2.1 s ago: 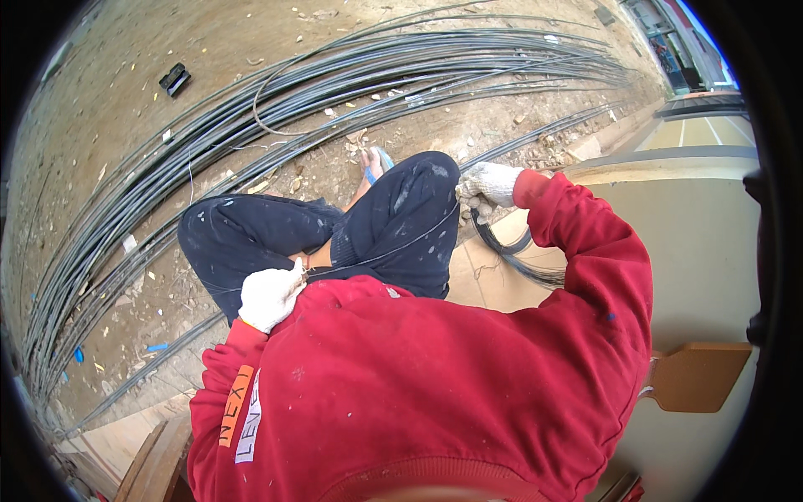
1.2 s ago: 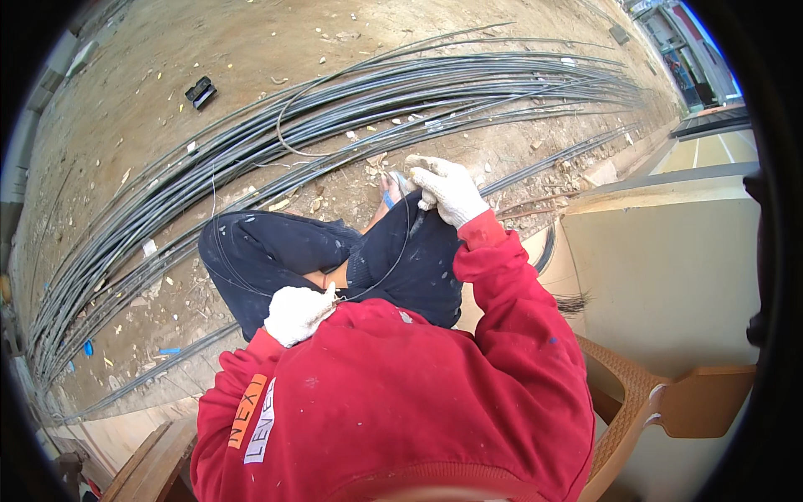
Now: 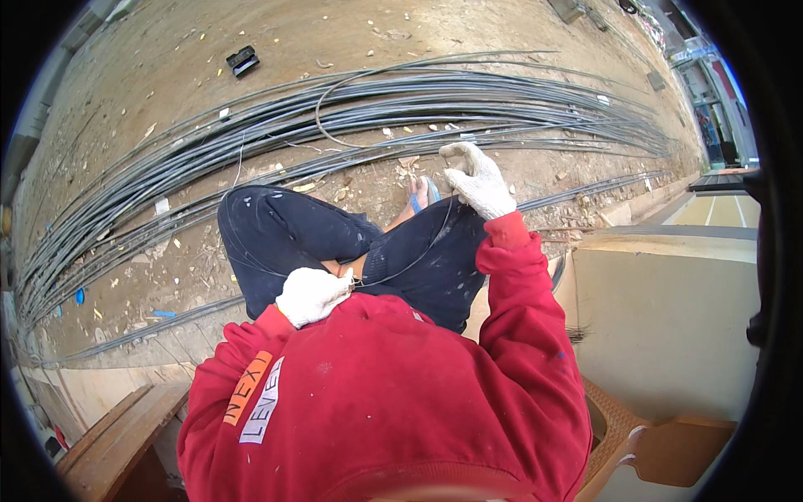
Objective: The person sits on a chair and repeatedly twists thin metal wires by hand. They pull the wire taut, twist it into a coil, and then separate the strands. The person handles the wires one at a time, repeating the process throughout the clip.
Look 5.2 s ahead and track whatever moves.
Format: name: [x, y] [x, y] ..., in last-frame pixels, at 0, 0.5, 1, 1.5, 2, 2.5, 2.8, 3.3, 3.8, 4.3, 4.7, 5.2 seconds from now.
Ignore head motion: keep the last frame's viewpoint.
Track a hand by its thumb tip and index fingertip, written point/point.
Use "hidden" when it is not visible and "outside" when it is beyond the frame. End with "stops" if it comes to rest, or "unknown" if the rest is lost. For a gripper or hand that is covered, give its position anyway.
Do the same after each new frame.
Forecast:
thin metal wire: [364, 285] [363, 279] [321, 272] [322, 264] [333, 257] [334, 254] [343, 241] [336, 197] [283, 235] [263, 220] [255, 244] [279, 162]
left hand: [349, 293]/[351, 281] [341, 285]/[343, 267] [216, 244]/[212, 210] [232, 241]/[232, 222] [271, 281]/[272, 259] [284, 274]/[270, 251] [283, 250]/[254, 206] [203, 214]/[239, 164] [123, 134]/[162, 112] [117, 122]/[140, 113] [120, 116]/[148, 109] [102, 144]/[123, 137]
right hand: [451, 177]/[446, 156] [413, 267]/[388, 261] [413, 253]/[387, 252] [417, 243]/[393, 242] [421, 226]/[395, 224] [418, 226]/[392, 224] [436, 209]/[403, 199] [476, 141]/[464, 109] [441, 306]/[414, 290] [437, 302]/[415, 287] [413, 325]/[402, 323] [458, 253]/[450, 252]

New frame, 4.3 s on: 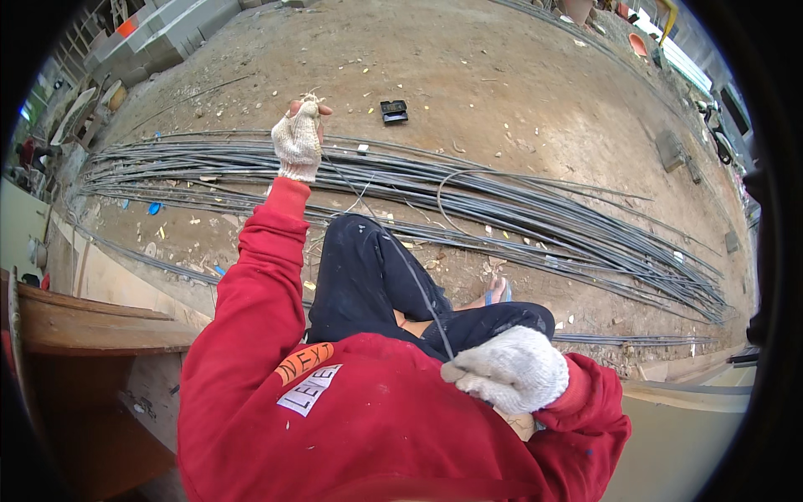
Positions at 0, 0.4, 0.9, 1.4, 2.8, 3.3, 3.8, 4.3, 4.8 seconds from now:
thin metal wire: [391, 241] [371, 257] [413, 208] [420, 219] [434, 248] [462, 236] [452, 234] [439, 257] [393, 319]
left hand: [304, 101]/[322, 107] [306, 97]/[328, 108] [277, 107]/[295, 115] [273, 107]/[286, 117] [326, 191]/[326, 193] [347, 192]/[357, 199] [332, 178]/[341, 186] [335, 171]/[340, 181] [300, 213]/[295, 213]
right hand: [487, 364]/[475, 346] [454, 381]/[445, 377] [511, 345]/[504, 343] [538, 343]/[532, 339] [533, 302]/[528, 281] [594, 270]/[586, 263] [593, 292]/[582, 283] [562, 344]/[544, 335] [511, 350]/[506, 344]

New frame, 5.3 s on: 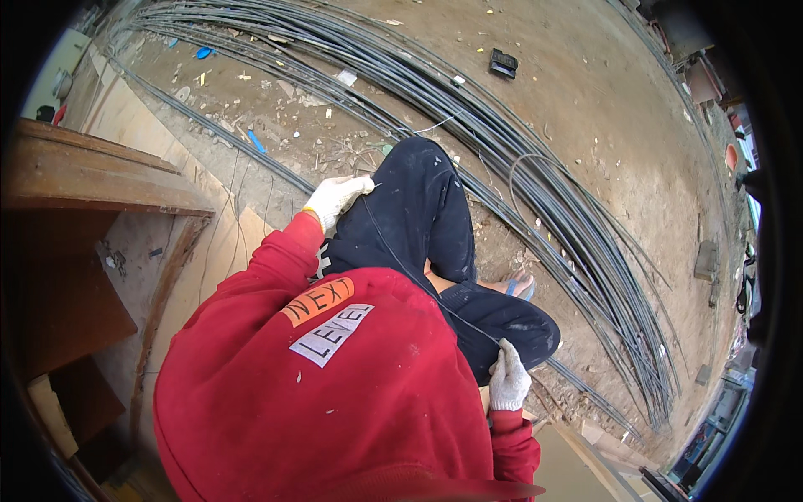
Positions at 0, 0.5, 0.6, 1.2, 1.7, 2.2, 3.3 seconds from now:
thin metal wire: [420, 286] [512, 205] [481, 215] [451, 237] [441, 223] [276, 277] hidden
left hand: [359, 182]/[363, 184] [391, 97]/[402, 92] [376, 76]/[380, 72] [338, 44]/[343, 35] [271, 149]/[282, 152] [116, 303]/[118, 295] [258, 227]/[241, 222]
right hand: [501, 355]/[504, 343] [577, 327]/[584, 311] [531, 328]/[532, 310] [504, 335]/[502, 320] [579, 303]/[570, 304] [513, 245]/[498, 233] [512, 387]/[522, 384]

